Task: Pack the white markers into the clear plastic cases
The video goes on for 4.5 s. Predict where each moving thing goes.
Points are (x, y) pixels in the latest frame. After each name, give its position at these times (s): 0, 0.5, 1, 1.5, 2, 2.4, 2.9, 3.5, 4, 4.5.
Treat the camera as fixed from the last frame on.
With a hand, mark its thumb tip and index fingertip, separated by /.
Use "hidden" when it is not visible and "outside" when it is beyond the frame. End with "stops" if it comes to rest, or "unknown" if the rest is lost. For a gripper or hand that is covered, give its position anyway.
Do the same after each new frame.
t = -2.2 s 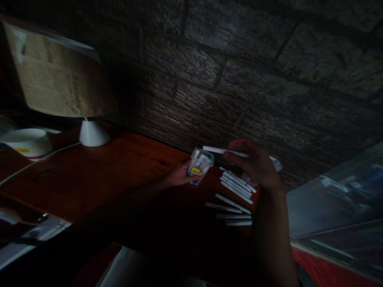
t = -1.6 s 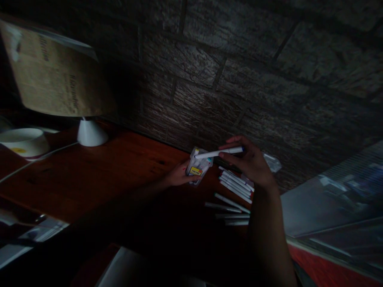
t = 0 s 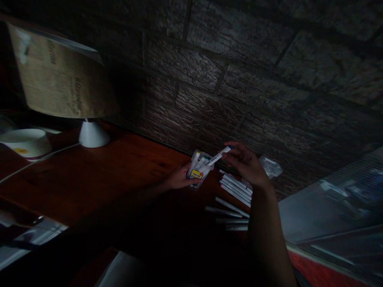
white marker with purple ends: (216, 158) (208, 163) hidden hidden hidden hidden hidden hidden hidden hidden
white marker with teal ends: (233, 207) (233, 207) (233, 207) (233, 207) (221, 195) (221, 174) (223, 174) (228, 162) (233, 167) (218, 150)
left hand: (200, 182)/(200, 169) (201, 182)/(200, 169) (200, 178)/(197, 165) (200, 175)/(196, 163) (199, 176)/(196, 163) (199, 176)/(196, 163) (199, 176)/(196, 164) (199, 176)/(196, 164) (199, 176)/(196, 164) (199, 179)/(198, 168)
right hand: (222, 155)/(222, 146) (214, 158)/(211, 150) (215, 183)/(216, 180) (211, 198)/(209, 192) (212, 188)/(215, 186) (229, 160)/(223, 152) (231, 156)/(226, 151) (245, 145)/(237, 143) (242, 144)/(234, 144) (235, 140)/(233, 138)

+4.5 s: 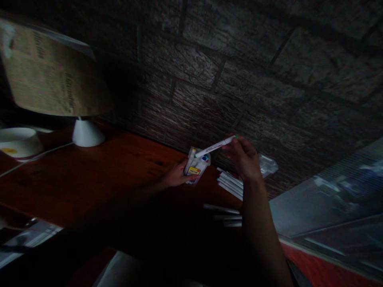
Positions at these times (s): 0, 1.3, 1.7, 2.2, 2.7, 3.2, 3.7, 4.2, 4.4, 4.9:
clear plastic marker case: (196, 166) (190, 157) (193, 158) (193, 159) (194, 161) (195, 163) (196, 163) (196, 164) (195, 164) (187, 157)
white marker with red ends: (221, 209) (221, 209) (223, 213) (212, 200) (209, 150) (221, 147) (224, 136) (201, 149) (199, 155) hidden
left hand: (197, 177)/(196, 166) (194, 166)/(187, 157) (196, 167)/(189, 158) unknown
right hand: (232, 138)/(230, 135) (195, 208)/(189, 201) (217, 209)/(212, 204) (233, 205)/(229, 200) (231, 135)/(228, 132) (244, 134)/(239, 130) (247, 131)/(243, 127) (208, 142)/(207, 140) (201, 151)/(198, 151) (206, 172)/(204, 170)

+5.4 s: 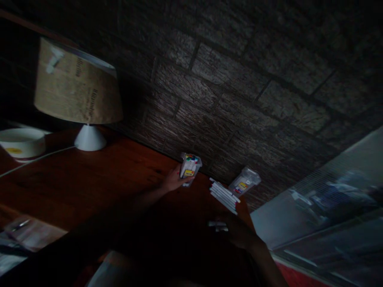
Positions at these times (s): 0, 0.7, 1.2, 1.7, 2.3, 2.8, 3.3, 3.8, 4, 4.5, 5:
white marker with green ends: (218, 207) (216, 186) (236, 151) (223, 156) (219, 160) (217, 157) (212, 161) (211, 160) (215, 158) (211, 158) (224, 152)

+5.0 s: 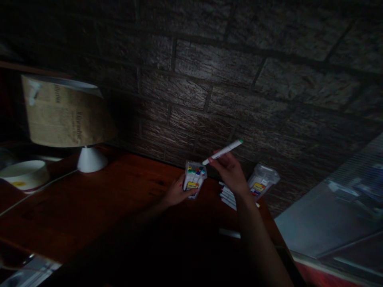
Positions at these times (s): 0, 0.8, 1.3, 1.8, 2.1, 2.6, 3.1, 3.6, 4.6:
white marker with green ends: (223, 152) (215, 156) (210, 158) (209, 160) (213, 158) (206, 164) (200, 168) hidden hidden

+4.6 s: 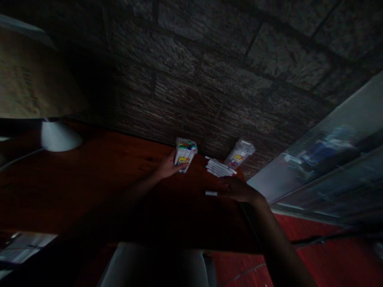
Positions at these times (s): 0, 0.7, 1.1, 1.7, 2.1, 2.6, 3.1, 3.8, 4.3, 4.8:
white marker with black ends: (218, 195) (199, 155) (195, 155) (199, 148) (204, 146) (208, 135) (196, 136) (187, 140) hidden hidden
right hand: (217, 192)/(214, 184) (196, 163)/(192, 161) (193, 158)/(190, 160) (198, 156)/(195, 143) (203, 149)/(201, 134) (211, 130)/(208, 128) (193, 136)/(194, 129) (187, 142)/(189, 126) (201, 141)/(197, 139) unknown

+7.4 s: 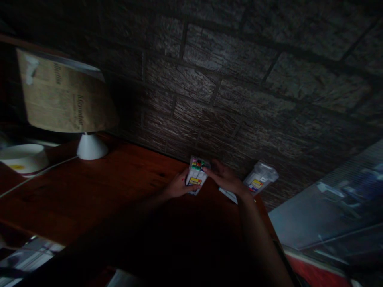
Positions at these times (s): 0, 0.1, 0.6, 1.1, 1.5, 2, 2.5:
left hand: (198, 187)/(196, 173) (198, 187)/(196, 173) (199, 190)/(198, 175) stops
right hand: (203, 168)/(206, 158) (202, 168)/(207, 157) (214, 163)/(215, 151) (218, 154)/(214, 154) (219, 153)/(213, 154) (222, 157)/(217, 154) (216, 155)/(213, 156)

